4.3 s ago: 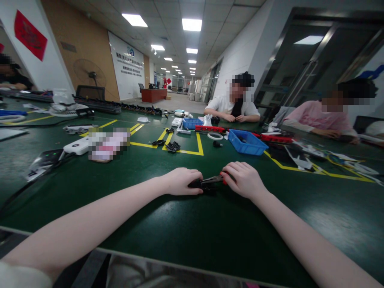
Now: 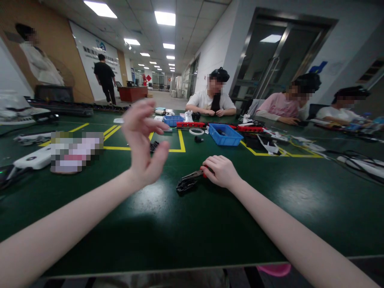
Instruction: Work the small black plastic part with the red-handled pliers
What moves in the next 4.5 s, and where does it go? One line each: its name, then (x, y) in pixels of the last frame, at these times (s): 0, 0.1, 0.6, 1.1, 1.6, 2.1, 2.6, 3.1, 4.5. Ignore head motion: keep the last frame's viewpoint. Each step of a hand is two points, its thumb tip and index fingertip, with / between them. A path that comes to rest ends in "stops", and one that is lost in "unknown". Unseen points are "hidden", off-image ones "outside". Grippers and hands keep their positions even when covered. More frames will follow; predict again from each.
red-handled pliers: (200, 173) (201, 172) (205, 165) (203, 170) (200, 172) (200, 175) (201, 173) (203, 171) (201, 173)
left hand: (174, 144)/(166, 117) (183, 162)/(183, 141) (189, 190)/(187, 180) (188, 187)/(187, 183) (186, 187)/(184, 181) stops
right hand: (202, 167)/(204, 169) (203, 166)/(206, 167) (209, 159)/(210, 163) (205, 163)/(206, 166) (204, 165)/(205, 168) stops

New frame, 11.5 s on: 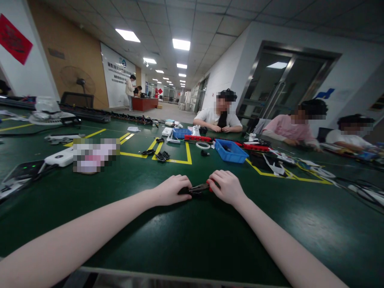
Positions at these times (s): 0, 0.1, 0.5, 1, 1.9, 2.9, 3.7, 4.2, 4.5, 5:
right hand: (209, 180)/(211, 182) (208, 181)/(211, 183) (209, 180)/(211, 184) (208, 181)/(210, 184) (208, 180)/(210, 183) (208, 180)/(210, 184) (208, 180)/(210, 184) (203, 191)/(208, 185) stops

